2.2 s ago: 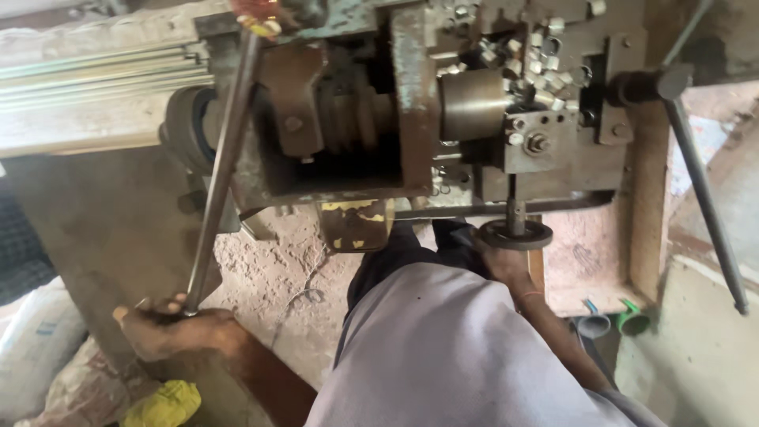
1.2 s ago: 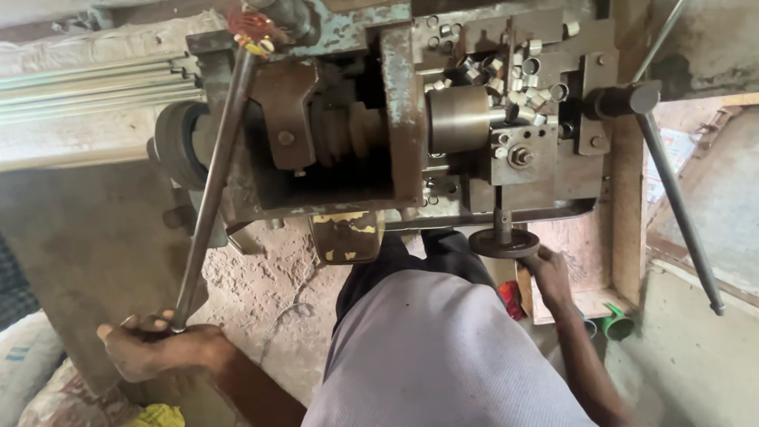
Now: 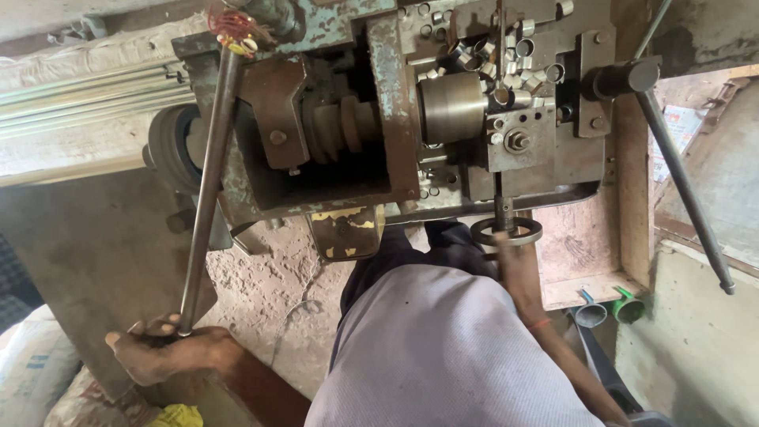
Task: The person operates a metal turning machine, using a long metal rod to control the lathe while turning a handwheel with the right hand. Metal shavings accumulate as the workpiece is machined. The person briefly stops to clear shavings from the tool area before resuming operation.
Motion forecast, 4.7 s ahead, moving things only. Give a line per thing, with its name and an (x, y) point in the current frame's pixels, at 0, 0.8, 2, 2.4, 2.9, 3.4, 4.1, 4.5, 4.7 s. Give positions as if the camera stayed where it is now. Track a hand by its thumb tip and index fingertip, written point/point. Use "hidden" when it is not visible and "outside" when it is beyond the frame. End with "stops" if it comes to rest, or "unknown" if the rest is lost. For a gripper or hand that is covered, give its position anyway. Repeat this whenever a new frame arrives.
long steel lever rod: (209, 190) (418, 129) (585, 79) (474, 47) (281, 93) (310, 143) (307, 183) (306, 187) (306, 191)
dark metal handwheel: (506, 230) hidden hidden hidden hidden hidden (551, 254) stops
left hand: (108, 342)/(140, 331) (298, 184)/(304, 190) (523, 168)/(512, 144) (448, 135)/(441, 121) (317, 222)/(283, 199) (358, 279)/(324, 263) (364, 297)/(346, 284) (368, 296)/(358, 294) (368, 296)/(361, 297)
right hand: (504, 235)/(493, 251) (542, 304)/(534, 311) (493, 269)/(500, 276) (485, 264)/(498, 271) (520, 183)/(525, 185) (519, 141)/(534, 50) (529, 120)/(524, 30) (523, 99)/(518, 37) (529, 102)/(516, 40)

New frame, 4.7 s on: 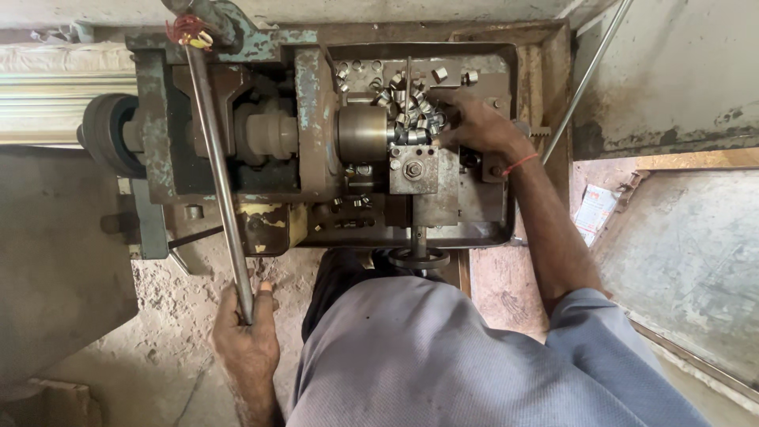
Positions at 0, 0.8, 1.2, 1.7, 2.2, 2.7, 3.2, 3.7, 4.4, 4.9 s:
pile of small cut metal rings: (416, 113) (414, 112) (415, 111) (412, 114) (408, 120) (395, 120) (400, 120) hidden hidden hidden
left hand: (265, 288)/(260, 289) (263, 295)/(255, 291) (266, 295)/(253, 288) (266, 296)/(254, 287) (265, 296)/(257, 290) (268, 296)/(262, 293) (266, 297)/(262, 297) (264, 299)/(257, 296) (260, 300)/(252, 296) (258, 303)/(248, 297)
right hand: (435, 144)/(428, 94) (423, 141)/(441, 99) (429, 134)/(439, 104) (438, 134)/(455, 116) (444, 148)/(446, 105) (428, 130)/(421, 110) (436, 117)/(431, 108) (411, 113)/(410, 76) (418, 112)/(416, 103) (457, 94)/(459, 93)

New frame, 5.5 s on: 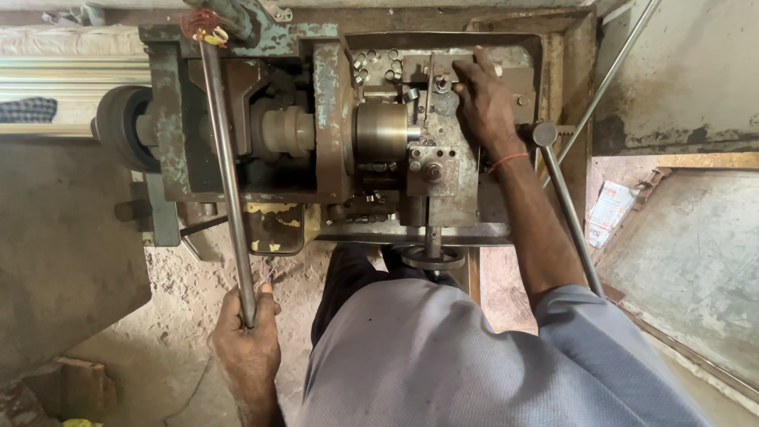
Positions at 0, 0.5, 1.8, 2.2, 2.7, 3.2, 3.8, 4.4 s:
shiny metal ring: (476, 113) (489, 154) hidden hidden hidden hidden hidden hidden
left hand: (267, 294)/(258, 288) (269, 294)/(257, 284) (267, 292)/(256, 281) (263, 292)/(253, 280) (269, 294)/(260, 283) (267, 298)/(258, 287) (269, 297)/(260, 283) (251, 306)/(248, 289)
right hand: (457, 86)/(459, 63) (470, 160)/(490, 140) (489, 64)/(489, 49) (485, 126)/(488, 116) (502, 119)/(476, 126) (509, 107)/(469, 124) (399, 252)/(397, 238) (374, 196)/(368, 166)

